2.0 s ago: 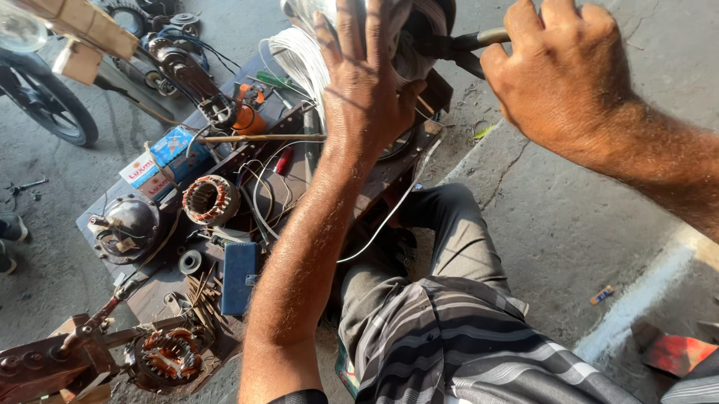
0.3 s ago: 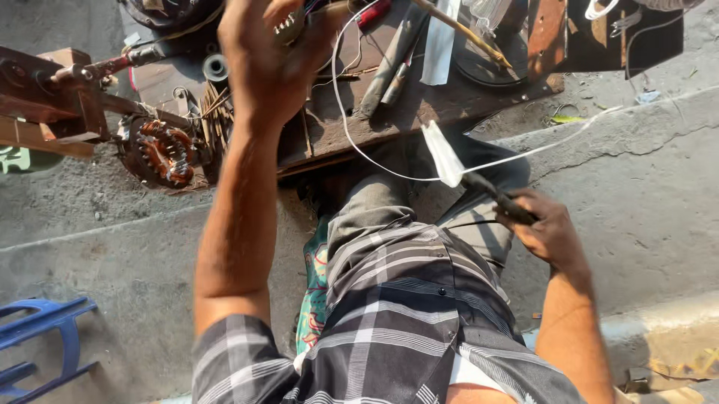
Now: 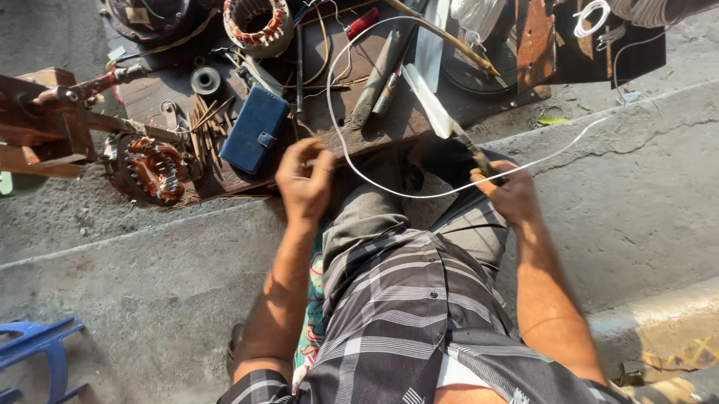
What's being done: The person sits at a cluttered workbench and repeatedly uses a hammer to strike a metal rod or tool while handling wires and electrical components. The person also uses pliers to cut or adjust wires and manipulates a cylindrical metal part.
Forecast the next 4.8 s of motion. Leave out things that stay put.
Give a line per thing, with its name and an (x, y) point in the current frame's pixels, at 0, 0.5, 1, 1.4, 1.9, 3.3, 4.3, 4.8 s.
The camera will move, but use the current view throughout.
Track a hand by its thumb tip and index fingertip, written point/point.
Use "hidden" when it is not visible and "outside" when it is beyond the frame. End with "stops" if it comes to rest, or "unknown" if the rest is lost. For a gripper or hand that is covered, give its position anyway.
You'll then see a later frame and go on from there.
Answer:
pliers with olive handles: (474, 154) (463, 164) (440, 123) (444, 89) (436, 74) stops
white insulation strip: (427, 101) (433, 91) (428, 61) (418, 59) stops
thin bamboo wedge stick: hidden hidden hidden hidden hidden (256, 100) (281, 125) (449, 160)
left hand: (329, 152)/(321, 139) (455, 135)/(441, 100) (446, 106)/(428, 84) (441, 112)/(428, 90) (338, 158)/(333, 153) (252, 145)/(243, 140) (295, 142)/(295, 136) (440, 158)/(443, 153)
right hand: (476, 180)/(478, 177) (458, 188)/(464, 185) (432, 142)/(433, 144) (450, 116)/(457, 99) (429, 98)/(438, 74) (451, 189)/(460, 176) (418, 197)/(421, 179) (470, 177)/(478, 167)

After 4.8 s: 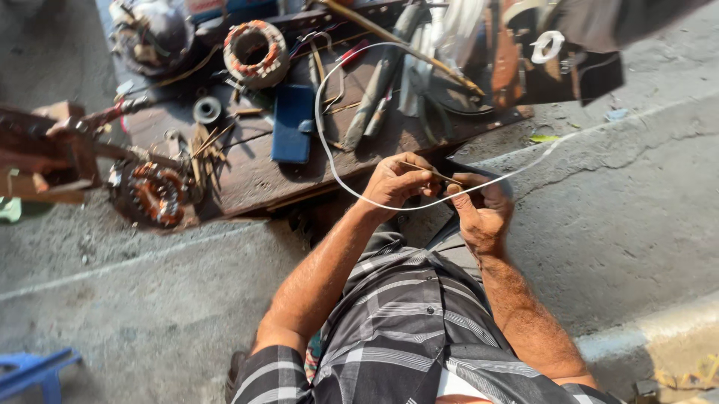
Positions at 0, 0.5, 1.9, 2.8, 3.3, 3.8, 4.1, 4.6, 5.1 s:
phone in blue flip case: (293, 123) (293, 123) (293, 123) (293, 123) (293, 123) (293, 123) (293, 123) (275, 116) (234, 126)
thin bamboo wedge stick: (433, 173) (666, 83) (623, 42) hidden hidden hidden hidden hidden hidden
left hand: (425, 173)/(428, 168) (443, 285)/(459, 256) (558, 116)/(552, 105) (546, 117)/(524, 99) (549, 131)/(534, 105) (240, 57)/(240, 49) (234, 93)/(232, 92) (295, 151)/(249, 125) (270, 162)/(249, 146)
right hand: (452, 189)/(459, 179) (667, 145)/(672, 150) (628, 77)/(637, 84) (621, 32)/outside (625, 20)/outside (573, 55)/(624, 3) (524, 85)/(551, 60) (491, 147)/(502, 137) (442, 202)/(446, 188)

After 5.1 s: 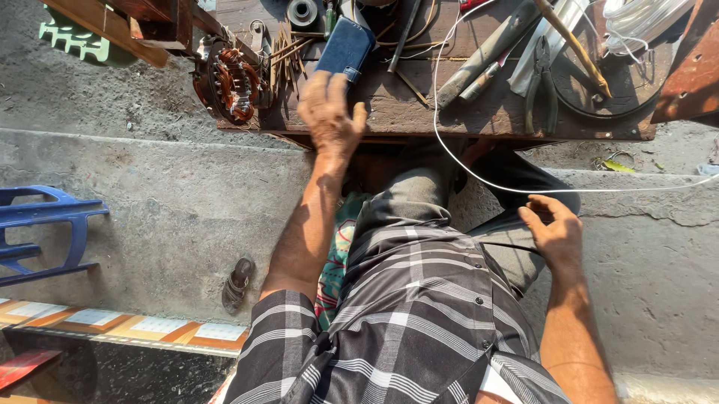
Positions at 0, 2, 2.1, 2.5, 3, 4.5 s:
phone in blue flip case: (343, 54) hidden hidden (341, 74) stops
right hand: (522, 209)/(531, 197) outside outside outside outside outside

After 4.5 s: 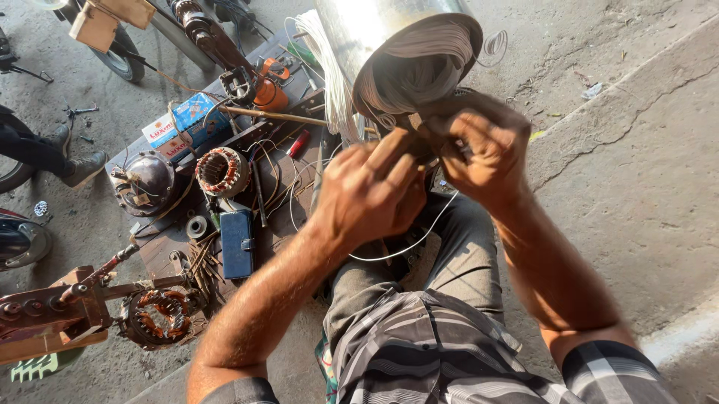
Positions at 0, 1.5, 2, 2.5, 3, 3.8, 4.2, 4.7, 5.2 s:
pliers with olive handles: (372, 165) (372, 165) (372, 165) (372, 165) (372, 165) (374, 165) (410, 195) (556, 249) (496, 265)
metal punch rod: (259, 195) (259, 195) (259, 195) (259, 195) (254, 177) (255, 236) (376, 212) (431, 148) (428, 143)
steel cylindrical motor stator with white windings: (404, 45) (418, 41) (406, 75) stops
left hand: (412, 166)/(405, 149) (363, 77)/outside (312, 85)/(295, 76) (293, 224)/(290, 221) (267, 202)/(262, 193) (276, 235)/(266, 222) (439, 302)/(449, 283) (509, 231)/(468, 211) (499, 203)/(478, 186)
right hand: (426, 129)/(436, 138) (396, 99)/(399, 90) (476, 115)/(468, 100) (449, 241)/(453, 237) (397, 253)/(400, 241) (369, 188)/(380, 178) (424, 212)/(420, 212) (522, 274)/(559, 258) (454, 254)/(495, 231)

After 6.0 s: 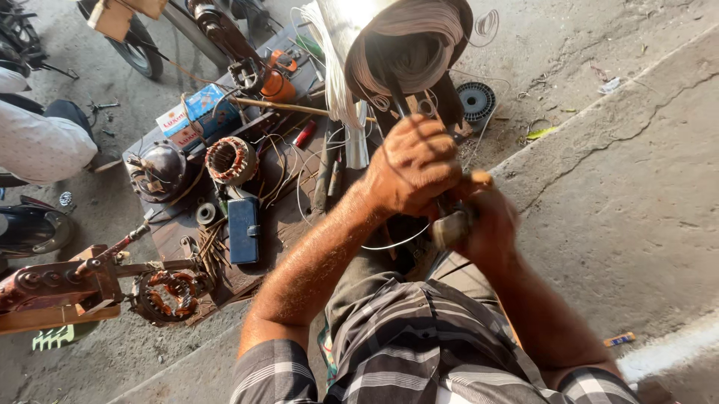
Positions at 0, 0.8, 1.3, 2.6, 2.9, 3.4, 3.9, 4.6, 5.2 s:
pliers with olive handles: (452, 228) (491, 312) (444, 242) (464, 299) (470, 279) (455, 275) (478, 265) (585, 362) (564, 316)
metal punch rod: (406, 116) (401, 108) (402, 109) (363, 188) (332, 81) (407, 76) (496, 71) (465, 142) (468, 145)
left hand: (468, 188)/(454, 171) (479, 172)/(452, 161) (475, 164)/(448, 154) (449, 230)/(418, 228) (381, 65)/(322, 17) unknown
right hand: (431, 233)/(473, 220) (426, 233)/(463, 214) (416, 221)/(450, 200) (438, 290)/(462, 266) (441, 278)/(464, 259) (437, 280)/(453, 259) (461, 274)/(486, 249) (510, 323)/(578, 297) (502, 276)/(559, 277)

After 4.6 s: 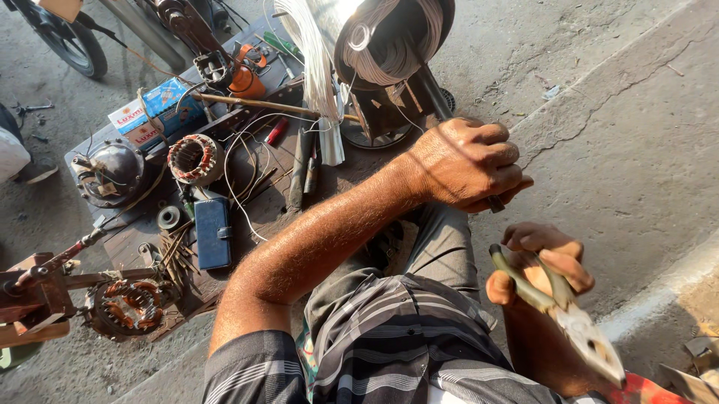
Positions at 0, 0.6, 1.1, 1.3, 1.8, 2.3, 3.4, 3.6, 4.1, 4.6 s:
pliers with olive handles: (562, 312) (539, 276) (527, 277) (524, 274) (496, 207) (548, 262) (543, 301) (496, 227) (523, 251) (551, 261)
metal punch rod: (446, 117) (448, 121) (447, 118) (447, 114) (440, 110) (443, 113) (434, 98) (428, 92) (435, 91) (434, 91)
left hand: (520, 191)/(511, 175) (523, 197)/(517, 181) (512, 198)/(524, 179) (519, 192)/(515, 178) (514, 178)/(529, 166) (523, 193)/(528, 177) (511, 172)/(528, 150) (508, 165)/(517, 144) (509, 166)/(517, 148) (508, 162)/(510, 148)
right hand: (494, 286)/(551, 255) (482, 246)/(533, 240) (465, 237)/(505, 226) (464, 240)/(498, 230) (465, 222)/(500, 211) (488, 244)/(528, 225) (460, 226)/(507, 209) (462, 209)/(498, 200) (455, 212)/(497, 195) (480, 203)/(520, 210)

